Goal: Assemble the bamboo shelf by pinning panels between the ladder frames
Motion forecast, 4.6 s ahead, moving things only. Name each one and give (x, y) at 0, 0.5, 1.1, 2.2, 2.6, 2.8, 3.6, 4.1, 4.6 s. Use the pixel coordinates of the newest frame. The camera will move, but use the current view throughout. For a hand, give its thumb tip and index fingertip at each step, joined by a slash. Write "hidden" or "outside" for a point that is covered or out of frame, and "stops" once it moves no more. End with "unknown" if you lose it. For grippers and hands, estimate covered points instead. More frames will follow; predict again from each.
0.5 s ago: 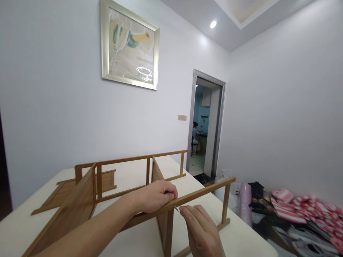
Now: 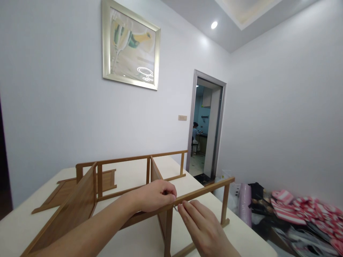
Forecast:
small silver hex key: (176, 208) (175, 211) (163, 217) (170, 210) (173, 208) (177, 200) (168, 219) (171, 213) (174, 208)
right hand: (189, 217)/(175, 208) (180, 222)/(175, 225) (170, 221)/(166, 214) unknown

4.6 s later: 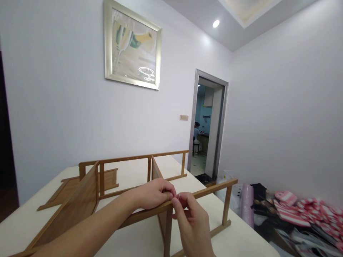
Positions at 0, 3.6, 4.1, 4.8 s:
small metal screw: hidden outside outside (182, 256)
left hand: (172, 195)/(174, 201) outside unknown

